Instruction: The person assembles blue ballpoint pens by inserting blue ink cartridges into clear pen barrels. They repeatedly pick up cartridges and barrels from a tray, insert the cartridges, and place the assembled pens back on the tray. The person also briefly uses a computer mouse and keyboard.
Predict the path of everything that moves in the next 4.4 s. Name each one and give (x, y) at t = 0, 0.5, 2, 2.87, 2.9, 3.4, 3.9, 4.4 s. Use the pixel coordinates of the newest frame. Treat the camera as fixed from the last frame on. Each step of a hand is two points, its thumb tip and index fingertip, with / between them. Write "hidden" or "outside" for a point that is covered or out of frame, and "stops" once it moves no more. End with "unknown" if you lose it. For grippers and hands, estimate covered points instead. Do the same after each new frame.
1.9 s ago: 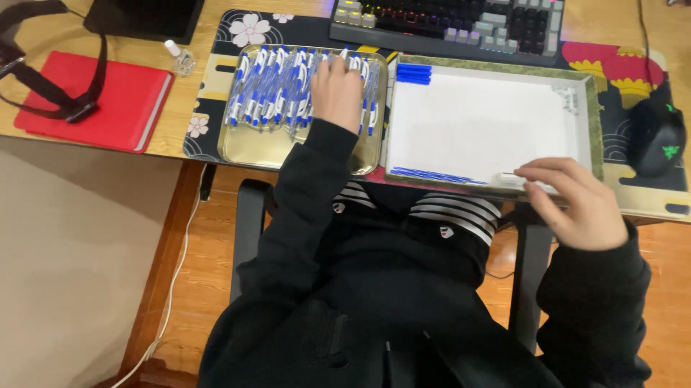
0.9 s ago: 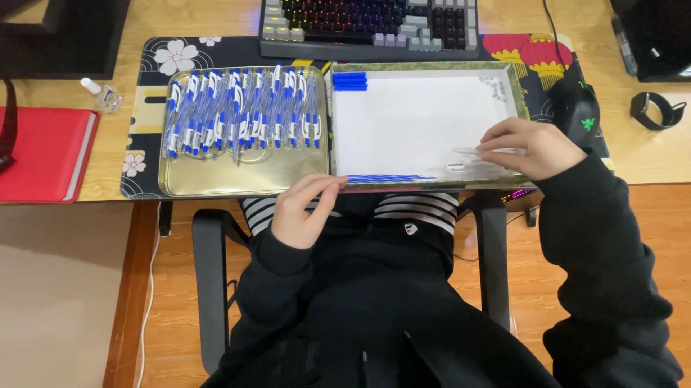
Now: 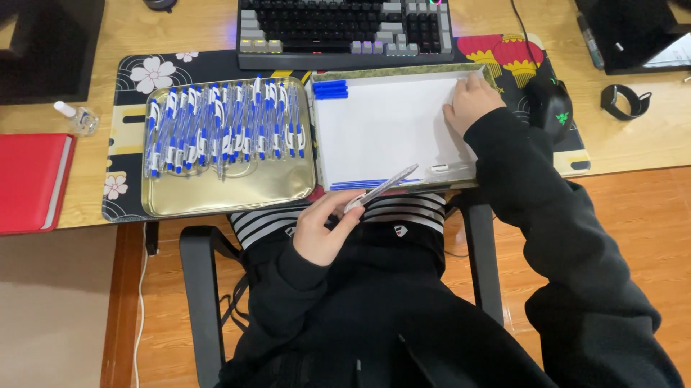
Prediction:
clear pen barrel with white clip: (382, 188) (385, 191) (358, 211) (345, 204) (345, 204) (349, 204) (347, 210) (339, 215)
thin blue ink cartridge: hidden hidden hidden (370, 185) (370, 183) (466, 91) (413, 160) (397, 182)
right hand: (442, 107)/(460, 85) (437, 106)/(447, 98) (376, 204)/(370, 200) (359, 185)/(359, 182) (359, 181)/(358, 180) (462, 77)/(460, 80) (432, 140)/(439, 135) (419, 167)/(427, 157)

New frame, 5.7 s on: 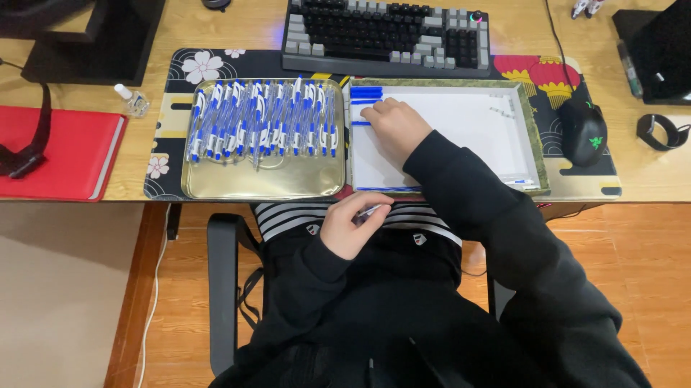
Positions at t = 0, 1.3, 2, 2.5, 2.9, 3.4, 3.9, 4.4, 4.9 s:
clear pen barrel with white clip: (365, 213) (355, 206) (364, 209) (358, 199) (339, 217) (333, 218) (340, 201) (339, 202) (334, 218)
blue pen plunger: (368, 123) (391, 192) (387, 195) (362, 188) (317, 187) (302, 184) (309, 172) (311, 170) (309, 190)
black computer mouse: (583, 131) (583, 131) (583, 131) (583, 131) (579, 120) (569, 122) (560, 120) (561, 121) (565, 123)
left hand: (388, 205)/(393, 199) (376, 201)/(379, 192) (380, 204)/(384, 193) (362, 193)/(367, 188) (317, 176)/(319, 205) (294, 174)/(307, 208) (309, 171)/(323, 180) (311, 172)/(332, 178) (307, 181)/(318, 217)
right hand: (378, 125)/(371, 118) (392, 196)/(384, 190) (394, 188)/(391, 183) (479, 140)/(472, 122) (568, 123)/(594, 99) (560, 127)/(571, 106) (554, 128)/(568, 100) (553, 129)/(571, 99) (559, 130)/(574, 104)

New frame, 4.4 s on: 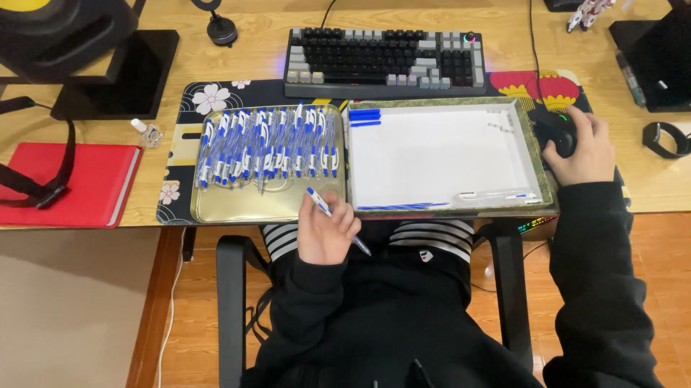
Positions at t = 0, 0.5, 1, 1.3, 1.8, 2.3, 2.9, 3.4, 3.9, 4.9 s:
clear pen barrel with white clip: (339, 222) (336, 238) (338, 242) (336, 239) (336, 241) (299, 207) (308, 138) hidden hidden hidden
blue pen plunger: (312, 193) (310, 212) (310, 210) (310, 209) (309, 211) (268, 176) hidden hidden hidden hidden
black computer mouse: (557, 135) (562, 136) (558, 139) (559, 139) (559, 138) (558, 138) (559, 139) (559, 140) (562, 137) (577, 147)
left hand: (312, 194)/(332, 199) (308, 203)/(320, 238) (314, 202)/(323, 239) (298, 201)/(322, 240) (301, 201)/(322, 241) (261, 171)/(288, 207) (310, 131)/(311, 120) (320, 166)/(324, 153) (332, 169)/(325, 152) (389, 213)/(392, 201)
right hand: (552, 143)/(566, 113) (558, 143)/(571, 117) (554, 145)/(562, 121) (554, 144)/(562, 120) (557, 144)/(565, 119) (555, 142)/(566, 117) (553, 141)/(566, 120) (555, 144)/(565, 121) (554, 139)/(569, 119) (485, 189)/(484, 184)

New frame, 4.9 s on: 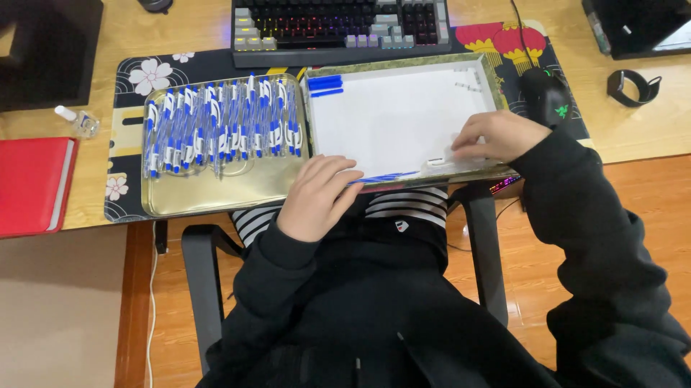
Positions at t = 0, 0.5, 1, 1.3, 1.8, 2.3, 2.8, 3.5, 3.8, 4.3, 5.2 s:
clear pen barrel with white clip: (458, 160) (452, 136) (373, 194) (378, 210) (335, 197) (352, 208) (334, 196) (322, 192) (327, 194) (319, 193) (301, 167)
thin blue ink cartridge: hidden hidden hidden hidden hidden hidden (378, 181) (367, 132) (369, 128) hidden hidden
blue pen plunger: (327, 93) (327, 93) (327, 93) (327, 93) (327, 93) (327, 93) (327, 93) (327, 93) (327, 93) (327, 93) (347, 145)
small metal spring: hidden hidden hidden hidden (412, 115) (371, 191) hidden hidden hidden hidden hidden
left hand: (359, 187)/(361, 175) (367, 182)/(367, 165) (342, 194)/(346, 189) (351, 205)/(355, 202) (342, 197)/(349, 175) (365, 207)/(368, 187) (347, 192)/(348, 181) (333, 190)/(331, 177) (338, 190)/(336, 178) (328, 189)/(328, 177) (312, 166)/(309, 154)
right hand: (456, 153)/(456, 148) (448, 140)/(441, 136) (452, 86)/(466, 84) (463, 94)/(470, 84) (420, 121)/(416, 111) (375, 192)/(378, 193) (362, 175)/(361, 167) (369, 136)/(352, 114) (363, 132)/(364, 112) (345, 127)/(329, 115) (355, 147)/(349, 138)

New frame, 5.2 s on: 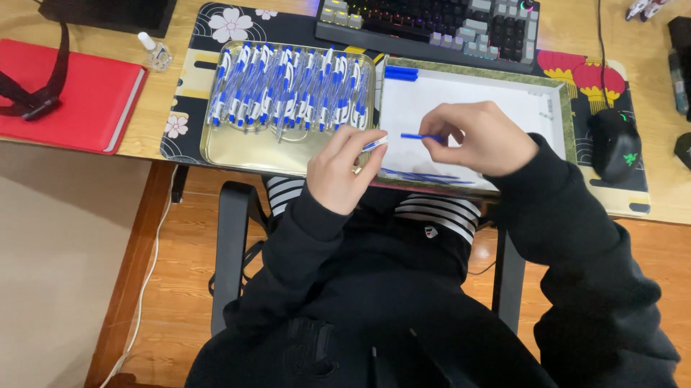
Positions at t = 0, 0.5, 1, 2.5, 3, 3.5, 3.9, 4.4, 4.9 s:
clear pen barrel with white clip: (366, 149) (386, 158) (385, 165) hidden hidden hidden hidden hidden hidden
blue pen plunger: (420, 137) (431, 147) (423, 152) hidden hidden hidden hidden hidden hidden
left hand: (383, 149)/(385, 137) (403, 159)/(406, 146) (403, 158)/(407, 148) (364, 40)/(356, 29) (369, 33)/(369, 26) (372, 32)/(378, 26) (377, 2)/outside outside (137, 131)/(208, 125)
right hand: (426, 141)/(422, 130) (438, 150)/(427, 141) (431, 152)/(419, 146) unknown

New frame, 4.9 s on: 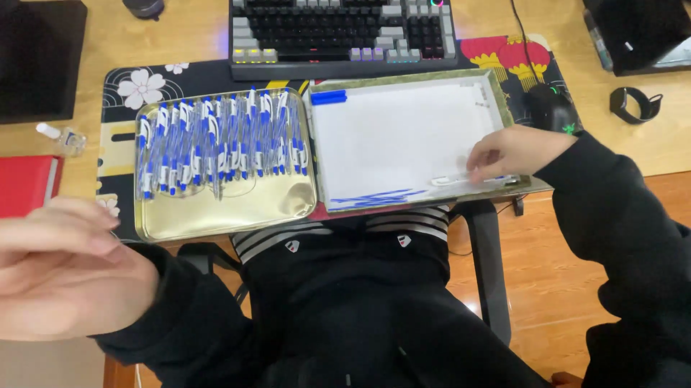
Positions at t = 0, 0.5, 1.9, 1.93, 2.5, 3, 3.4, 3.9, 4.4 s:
clear pen barrel with white clip: (464, 179) (459, 173) (408, 219) (399, 223) (390, 248) (382, 239) (369, 235) (334, 228) (327, 226)
thin blue ink cartridge: hidden hidden hidden hidden hidden hidden hidden (378, 207) (381, 186)
small metal spring: hidden hidden (436, 174) (432, 179) (403, 243) (396, 240) (389, 229) hidden hidden
left hand: outside/(99, 244) (344, 204)/(356, 187) (388, 218)/(382, 207) (378, 221)/(373, 213) (399, 248)/(404, 218) (398, 240)/(398, 218) (387, 236)/(385, 221) (341, 225)/(345, 214) (341, 216)/(342, 201)
right hand: (474, 179)/(471, 170) (465, 164)/(463, 162) (440, 174)/(438, 168) (436, 179)/(434, 173) (410, 245)/(408, 239) (399, 242)/(399, 237) (389, 235)/(389, 226) (361, 208)/(367, 202) (388, 194)/(366, 143)

